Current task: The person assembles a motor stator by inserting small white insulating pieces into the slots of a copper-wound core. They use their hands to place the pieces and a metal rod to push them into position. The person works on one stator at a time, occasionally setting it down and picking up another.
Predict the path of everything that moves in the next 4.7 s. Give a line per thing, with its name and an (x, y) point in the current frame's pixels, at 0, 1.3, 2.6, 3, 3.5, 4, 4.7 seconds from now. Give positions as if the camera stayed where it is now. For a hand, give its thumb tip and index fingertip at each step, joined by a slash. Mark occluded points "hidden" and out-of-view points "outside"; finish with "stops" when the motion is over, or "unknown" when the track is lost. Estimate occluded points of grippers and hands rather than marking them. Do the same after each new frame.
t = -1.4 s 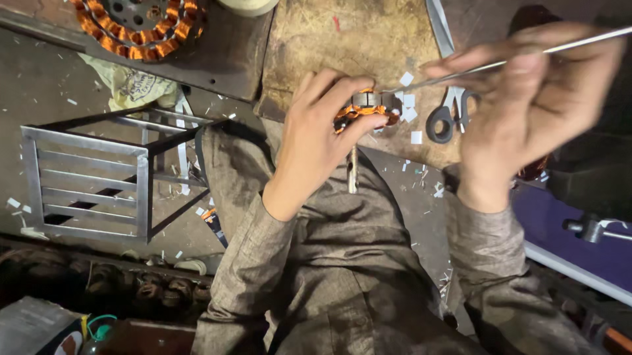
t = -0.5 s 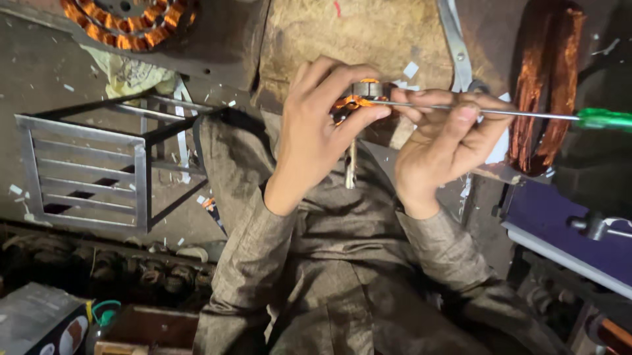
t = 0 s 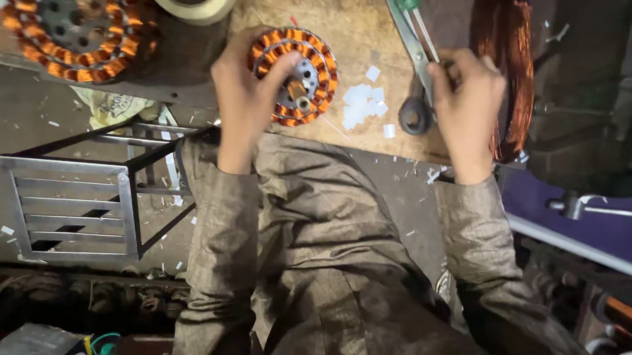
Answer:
copper-wound stator with shaft: (292, 76) (290, 72) (290, 72) (290, 72) (321, 91) (315, 124) (320, 136)
green-handled screwdriver: (419, 22) (420, 49) stops
small white insulating piece: hidden hidden (352, 180) (357, 180) (367, 81) (342, 139) hidden
left hand: (299, 53)/(272, 31) (348, 176)/(340, 158) (350, 185)/(343, 175) (354, 193)/(339, 174) (325, 103)/(306, 76) (322, 139)/(304, 108) (337, 149)/(322, 118)
right hand: (439, 68)/(447, 60) (364, 167)/(361, 155) (359, 180)/(357, 170) (361, 176)/(361, 171) (376, 85)/(390, 70) (352, 137)/(350, 139) (350, 140)/(356, 126)

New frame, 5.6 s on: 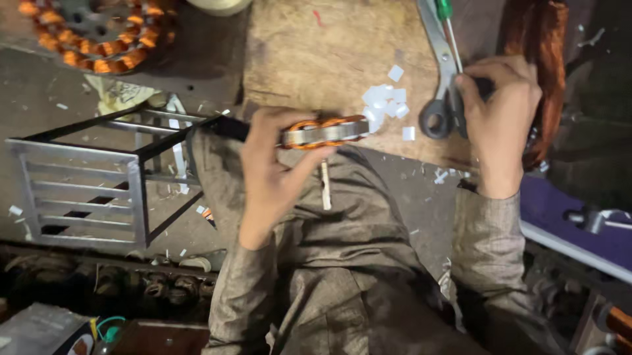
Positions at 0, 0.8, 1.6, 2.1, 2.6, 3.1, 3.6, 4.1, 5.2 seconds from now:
copper-wound stator with shaft: (324, 132) (346, 126) (346, 117) (347, 118) (349, 116) (347, 113) (342, 106) (312, 78) (325, 72)
green-handled screwdriver: (453, 44) (573, 131) (558, 102) (521, 115) (551, 108) (529, 91) (509, 112) (448, 35) (494, 40)
left hand: (332, 150)/(305, 119) (360, 141)/(346, 106) (357, 132)/(342, 96) (366, 134)/(353, 96) (365, 129)/(351, 94) (365, 126)/(349, 89) (361, 118)/(342, 86) (314, 57)/(288, 32) (352, 175)/(349, 164)
right hand: (468, 88)/(474, 81) (455, 124)/(450, 98) (478, 110)/(479, 88) (428, 128)/(418, 104) (504, 95)/(501, 70) (486, 92)/(482, 78) (448, 104)/(440, 96) (455, 85)/(473, 69) (368, 170)/(372, 162)

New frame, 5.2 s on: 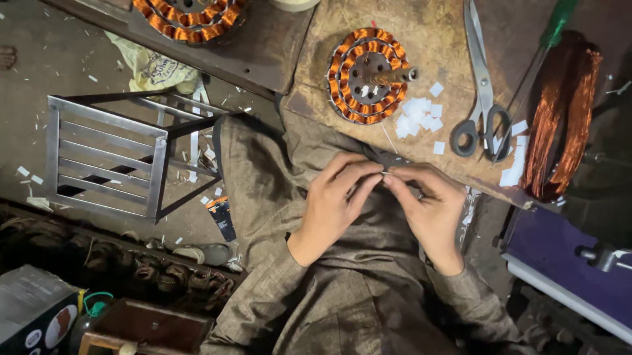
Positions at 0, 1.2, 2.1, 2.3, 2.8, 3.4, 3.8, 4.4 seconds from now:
copper-wound stator with shaft: (367, 76) (367, 76) (382, 110) (377, 128) (371, 139) (377, 136) (385, 142) (402, 120)
small white insulating piece: (384, 174) (386, 190) (421, 122) (401, 143) (397, 155) (395, 147) hidden hidden
left hand: (377, 177)/(376, 166) (383, 193)/(374, 184) (381, 130)/(373, 95) (379, 143)/(373, 109) (380, 157)/(376, 121) (387, 151)/(382, 117) (403, 148)/(385, 121) (411, 140)/(397, 116)
right hand: (389, 176)/(394, 169) (388, 188)/(387, 181) (426, 121)/(434, 117) (409, 153)/(413, 150) (401, 158)/(410, 156) (401, 152)/(407, 148) (397, 136)/(398, 122) (399, 112)/(408, 95)

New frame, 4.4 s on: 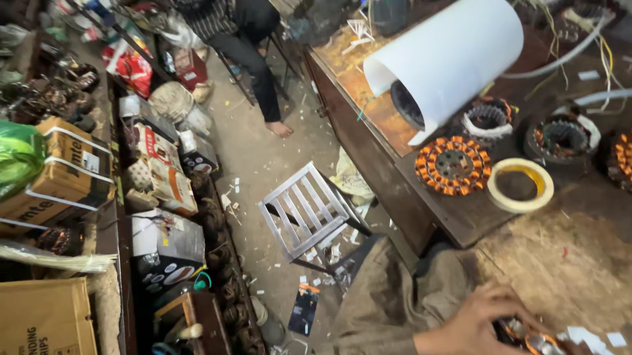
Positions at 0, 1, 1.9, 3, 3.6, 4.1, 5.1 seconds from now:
copper-wound stator with shaft: (528, 339) (540, 320) (545, 335) (530, 276) stops
small white insulating piece: hidden hidden hidden hidden hidden (492, 346) outside
left hand: outside/(532, 331) (520, 326)/(535, 323) (520, 337)/(541, 342) (451, 293)/(452, 283) (490, 353)/(489, 346) (486, 342)/(486, 341) outside/(498, 348)
right hand: (526, 332)/(541, 326) (541, 344)/(557, 343) outside/(556, 349) outside outside (492, 354)/(499, 352) outside

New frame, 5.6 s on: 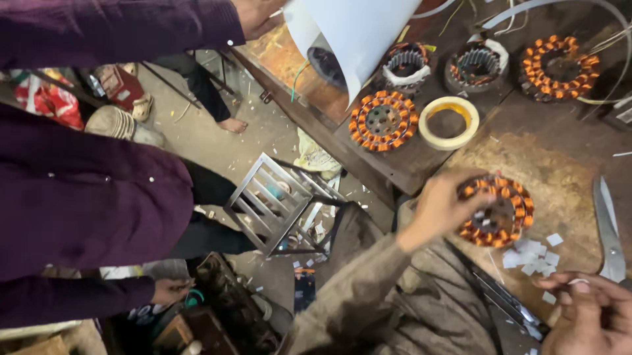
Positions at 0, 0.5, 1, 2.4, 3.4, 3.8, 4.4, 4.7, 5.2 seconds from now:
copper-wound stator with shaft: (494, 210) (493, 268) (485, 274) (458, 279) (459, 268) (460, 271) (459, 276) (465, 274) (484, 275)
small white insulating piece: (579, 282) (547, 289) (509, 297) (471, 299) (479, 297) (481, 293) (468, 295) (478, 288) hidden
left hand: (498, 205)/(489, 178) (484, 276)/(489, 250) (475, 283)/(482, 256) (458, 303)/(453, 277) (463, 284)/(455, 283) (452, 301)/(458, 297) (456, 290)/(467, 266) (467, 291)/(473, 265) (484, 288)/(495, 262)
right hand: (579, 291)/(580, 293) (523, 295)/(535, 299) (514, 301)/(523, 305) (477, 306)/(485, 302) (486, 299)/(495, 300) (490, 299)/(498, 300) (474, 299)/(482, 300) (482, 292)/(486, 292) (504, 303)/(503, 285)

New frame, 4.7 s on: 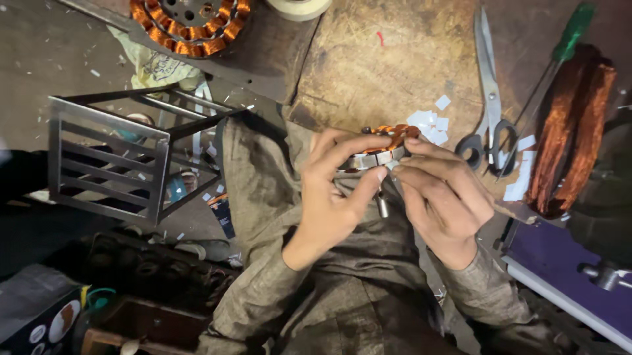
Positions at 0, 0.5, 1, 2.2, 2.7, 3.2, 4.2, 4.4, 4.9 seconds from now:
copper-wound stator with shaft: (375, 152) (395, 145) (382, 152) (192, 90) outside outside outside hidden hidden
copper-wound stator with shaft: hidden hidden hidden outside outside outside (363, 128) (366, 120) (368, 129)
left hand: (382, 173)/(381, 142) (398, 162)/(402, 128) (394, 176)/(394, 135) (168, 102)/(165, 93) outside (215, 168)/(225, 157) (357, 134)/(343, 100) (361, 133)/(342, 106) (361, 145)/(369, 139)
right hand: (397, 166)/(401, 167) (420, 167)/(416, 152) (395, 167)/(417, 133) (447, 117)/(451, 118) (417, 125)/(424, 122) outside (420, 85)/(415, 67) (382, 137)/(398, 122) (383, 140)/(389, 136)

